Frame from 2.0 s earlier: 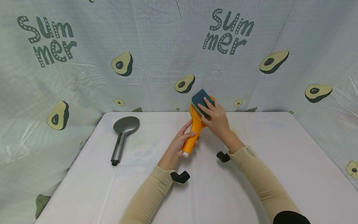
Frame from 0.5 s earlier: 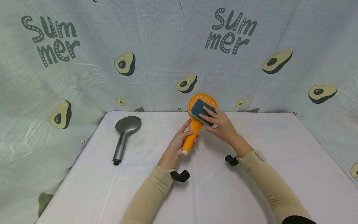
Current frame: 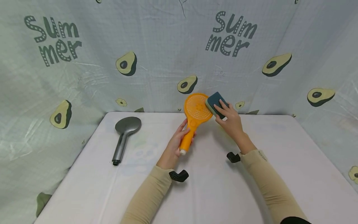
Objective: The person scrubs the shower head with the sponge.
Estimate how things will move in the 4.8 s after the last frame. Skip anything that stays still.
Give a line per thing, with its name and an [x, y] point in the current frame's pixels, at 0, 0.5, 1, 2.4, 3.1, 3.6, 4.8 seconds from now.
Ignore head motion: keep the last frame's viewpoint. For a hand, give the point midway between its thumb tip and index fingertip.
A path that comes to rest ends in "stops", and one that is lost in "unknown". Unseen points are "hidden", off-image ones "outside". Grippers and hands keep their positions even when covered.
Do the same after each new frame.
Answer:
orange shower head: [194, 121] [190, 120] [181, 120] [174, 117] [169, 115] [169, 114] [175, 116]
blue-green sponge: [217, 106] [215, 108] [210, 112] [194, 125] stops
left hand: [186, 123] [183, 122] [181, 123] [172, 119] [166, 117] [165, 116] [173, 119]
right hand: [213, 110] [211, 114] [206, 117] [193, 131] [195, 129] [192, 132] [195, 125]

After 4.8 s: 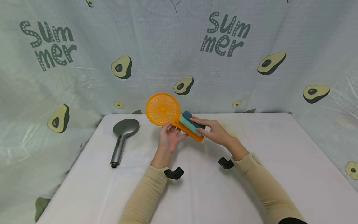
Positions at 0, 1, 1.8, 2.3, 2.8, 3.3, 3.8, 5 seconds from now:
orange shower head: [172, 117] [165, 114] [163, 115] [168, 115] [173, 116] [162, 114] [172, 115] [174, 114]
left hand: [170, 120] [162, 117] [162, 117] [165, 117] [170, 118] [159, 115] [168, 116] [171, 116]
right hand: [192, 125] [196, 127] [186, 135] [192, 130] [191, 127] [196, 131] [191, 123] [190, 130]

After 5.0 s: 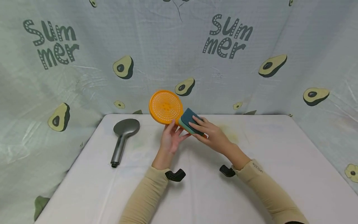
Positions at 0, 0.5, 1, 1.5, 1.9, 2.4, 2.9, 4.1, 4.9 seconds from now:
orange shower head: [175, 115] [166, 116] [168, 115] [170, 120] [172, 120] [171, 117] [168, 117] [173, 118] [171, 117]
blue-green sponge: [191, 122] [198, 127] [198, 124] [198, 123] [199, 124] [199, 123] hidden [192, 124] [191, 122]
left hand: [172, 117] [165, 118] [168, 118] [168, 117] stops
right hand: [191, 131] [196, 134] [197, 130] stops

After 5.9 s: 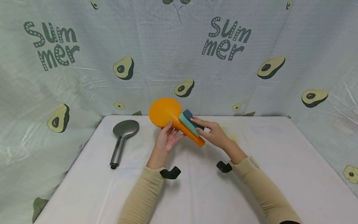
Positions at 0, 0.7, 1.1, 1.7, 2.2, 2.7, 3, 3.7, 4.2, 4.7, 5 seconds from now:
orange shower head: [175, 121] [169, 119] [164, 119] [164, 118] [170, 119] [167, 119] [173, 121] [168, 119] [176, 123] [178, 124] [174, 122]
blue-green sponge: [191, 123] [184, 125] [186, 129] [189, 128] [191, 124] [196, 128] [192, 126] [201, 131] [191, 125] [193, 126] [194, 127]
left hand: [169, 119] [163, 119] [157, 118] [156, 117] [163, 118] [159, 117] [167, 120] [160, 118] [170, 120] [171, 121] [167, 120]
right hand: [192, 125] [182, 136] [184, 140] [187, 140] [191, 131] [196, 132] [192, 133] [200, 132] [191, 132] [192, 131] [193, 134]

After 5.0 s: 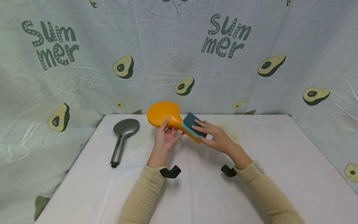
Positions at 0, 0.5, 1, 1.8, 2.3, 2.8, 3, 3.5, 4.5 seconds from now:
orange shower head: [173, 121] [172, 119] [174, 119] [170, 119] [174, 125] [181, 132] [183, 134] [186, 138] [188, 138]
blue-green sponge: [194, 126] [187, 124] [194, 124] [195, 127] [204, 122] [218, 121] [224, 120] [234, 120] [251, 125]
left hand: [167, 119] [168, 119] [167, 117] [161, 115] [166, 120] [178, 133] [180, 135] [183, 137] [184, 134]
right hand: [193, 133] [185, 135] [193, 131] [195, 134] [203, 129] [214, 126] [219, 124] [230, 122] [246, 125]

